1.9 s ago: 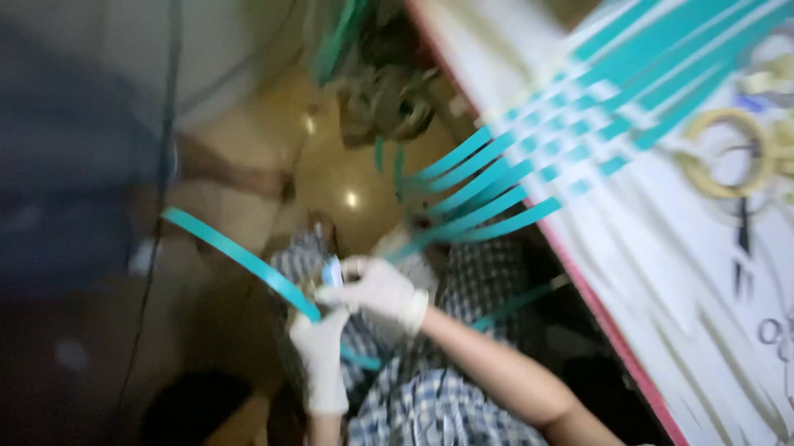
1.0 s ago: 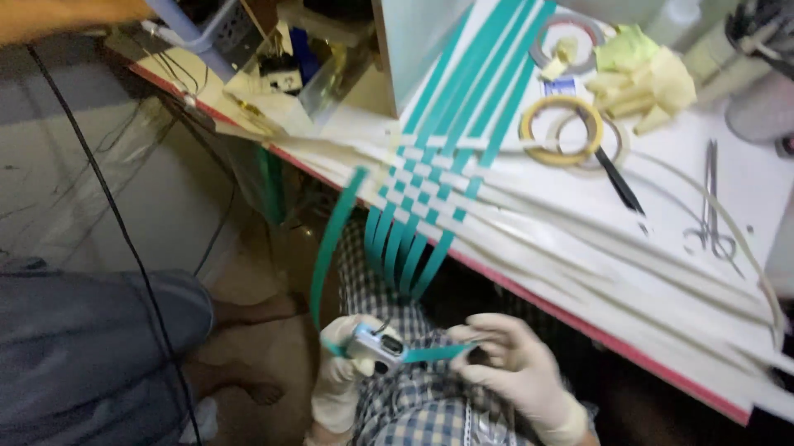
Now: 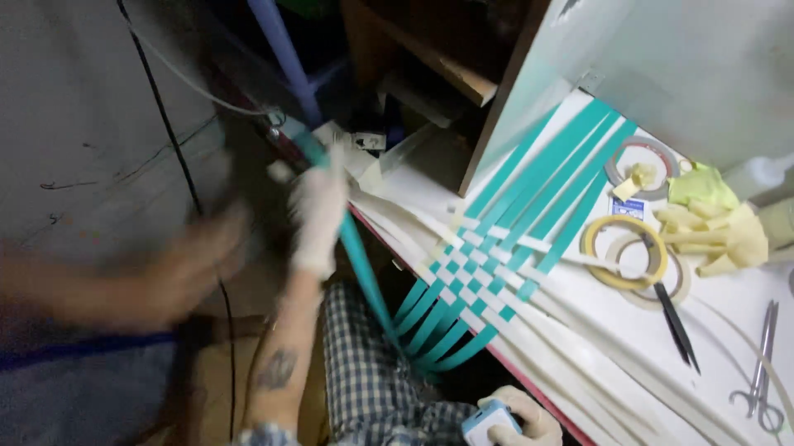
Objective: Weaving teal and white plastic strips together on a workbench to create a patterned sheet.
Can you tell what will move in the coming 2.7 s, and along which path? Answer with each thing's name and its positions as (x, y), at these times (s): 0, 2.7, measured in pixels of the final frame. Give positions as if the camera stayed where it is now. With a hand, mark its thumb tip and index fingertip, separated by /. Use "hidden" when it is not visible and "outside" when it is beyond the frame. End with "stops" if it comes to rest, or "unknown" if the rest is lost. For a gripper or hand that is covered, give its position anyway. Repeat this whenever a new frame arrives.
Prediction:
loose teal plastic strip: (351, 242) (528, 371)
small blue and white gadget with keychain: (491, 425) (575, 444)
left hand: (337, 137)/(348, 195) outside/(571, 435)
right hand: (489, 429)/(483, 411) outside

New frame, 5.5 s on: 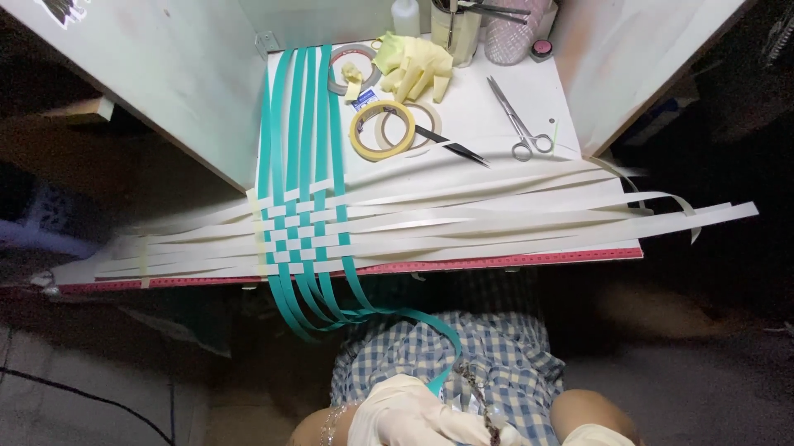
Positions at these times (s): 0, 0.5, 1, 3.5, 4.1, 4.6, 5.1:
loose teal plastic strip: (440, 378) (409, 367) (387, 360) hidden (34, 374) (128, 209) (156, 137)
small blue and white gadget with keychain: hidden hidden (461, 400) hidden outside (148, 198) hidden

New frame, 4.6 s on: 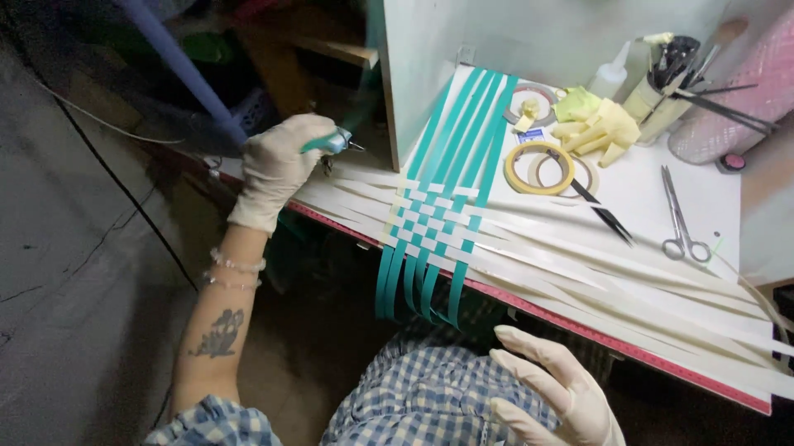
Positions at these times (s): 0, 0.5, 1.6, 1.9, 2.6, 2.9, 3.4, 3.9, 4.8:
loose teal plastic strip: (320, 144) (333, 95) (320, 250) (348, 236) (380, 219) (379, 220) (378, 220) (376, 218) (366, 201)
teal and white woven sheet: (437, 223) (437, 223) (437, 223) (437, 223) (423, 232) (421, 230) (423, 229) (423, 230) (417, 226)
left hand: (326, 137)/(336, 128) (367, 114)/(360, 127) (337, 240)/(352, 221) (358, 231)/(366, 205) (389, 220)/(399, 190) (388, 219)/(396, 186) (395, 217)/(395, 183) (393, 215)/(393, 183) (379, 197)/(374, 169)
right hand: (495, 409)/(497, 353) (493, 395)/(494, 348) (493, 348)/(501, 308) (454, 243)/(452, 212) (418, 205)/(419, 174) (422, 186)/(407, 159) (426, 190)/(417, 163) (420, 186)/(418, 160) (405, 172)/(417, 145)

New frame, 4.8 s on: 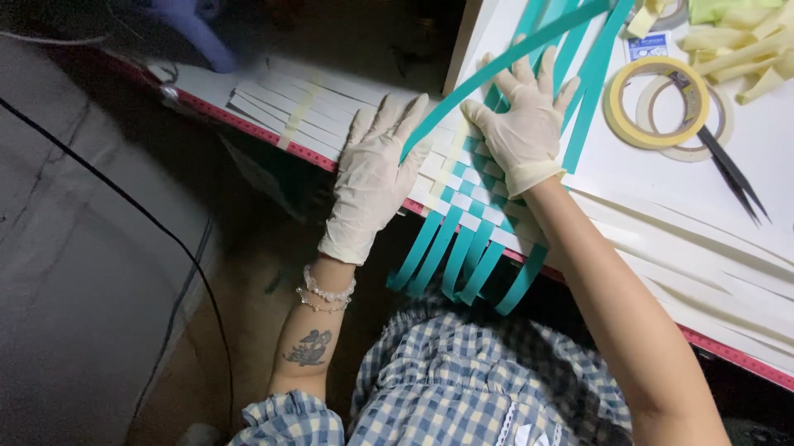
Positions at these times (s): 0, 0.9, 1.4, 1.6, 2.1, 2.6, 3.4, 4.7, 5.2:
loose teal plastic strip: (409, 146) (436, 151) (431, 153) (436, 152) (449, 149) (451, 159) (498, 162) (481, 178) (467, 170)
teal and white woven sheet: (478, 183) (505, 189) (507, 183) (499, 178) (492, 177) (491, 182) (532, 194) (505, 200) (503, 189)
left hand: (430, 142)/(423, 95) (448, 152)/(456, 116) (445, 152)/(455, 117) (460, 161)/(467, 120) (462, 151)/(469, 119) (463, 161)/(470, 120) (526, 226)/(520, 131) (489, 264)/(518, 126) (489, 233)/(512, 119)
right hand: (466, 100)/(484, 54) (539, 232)/(589, 177) (530, 222)/(577, 163) (470, 216)/(532, 143) (471, 208)/(523, 158) (479, 215)/(520, 146) (538, 262)/(579, 159) (488, 263)/(538, 134) (491, 262)/(543, 142)

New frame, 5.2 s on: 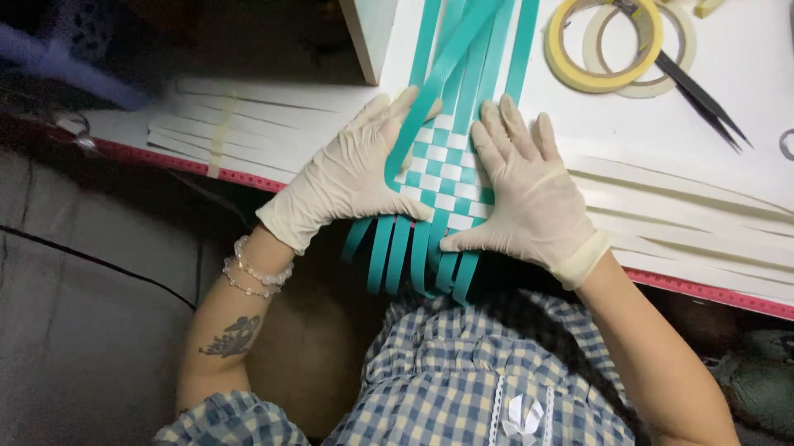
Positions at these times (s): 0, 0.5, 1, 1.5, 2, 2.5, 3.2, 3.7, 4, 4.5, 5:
loose teal plastic strip: (396, 164) (377, 166) (381, 169) (378, 172) (344, 203) (614, 373) (555, 392) (528, 402) (529, 399) (534, 390) (539, 393)
left hand: (433, 225)/(433, 98) (427, 222)/(422, 113) (429, 222)/(420, 111) (427, 224)/(421, 112) (384, 205)/(386, 150) (548, 410)/(512, 406) (495, 236)/(519, 202) (462, 224)/(505, 199) (462, 219)/(495, 205) (477, 225)/(507, 225) (489, 231)/(511, 216)
right hand: (442, 254)/(473, 117) (451, 261)/(482, 122) (457, 253)/(494, 108) (454, 251)/(485, 112) (456, 242)/(484, 110) (786, 427)/(626, 286) (622, 366)/(582, 405) (498, 287)/(465, 317) (489, 271)/(455, 293) (486, 261)/(454, 265) (500, 263)/(473, 266)

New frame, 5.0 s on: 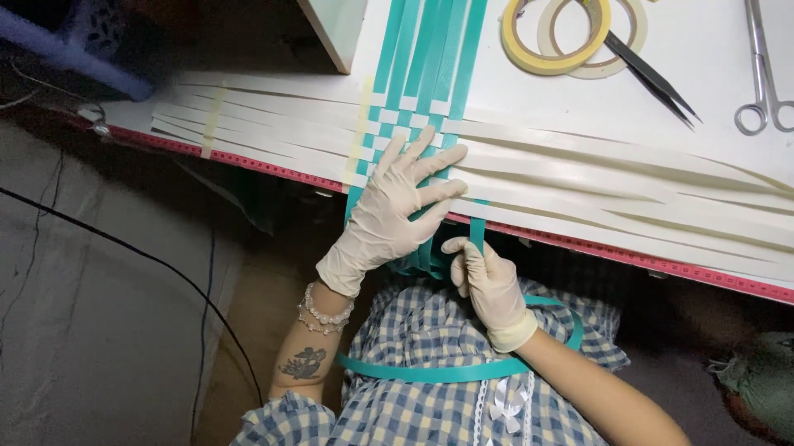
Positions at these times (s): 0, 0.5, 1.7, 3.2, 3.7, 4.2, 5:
loose teal plastic strip: (506, 368) (513, 367) (511, 364) (497, 374) (494, 378) (495, 381) (491, 384)
left hand: (449, 207)/(469, 193) (438, 193)/(466, 182) (482, 195)/(500, 174) (487, 149)/(496, 155) (491, 167)/(486, 152) (498, 166)/(489, 161) (530, 158)/(530, 140)
right hand: (470, 244)/(446, 249) (473, 232)/(444, 247) (491, 225)/(451, 245) (517, 266)/(483, 262) (523, 272)/(488, 269) stops

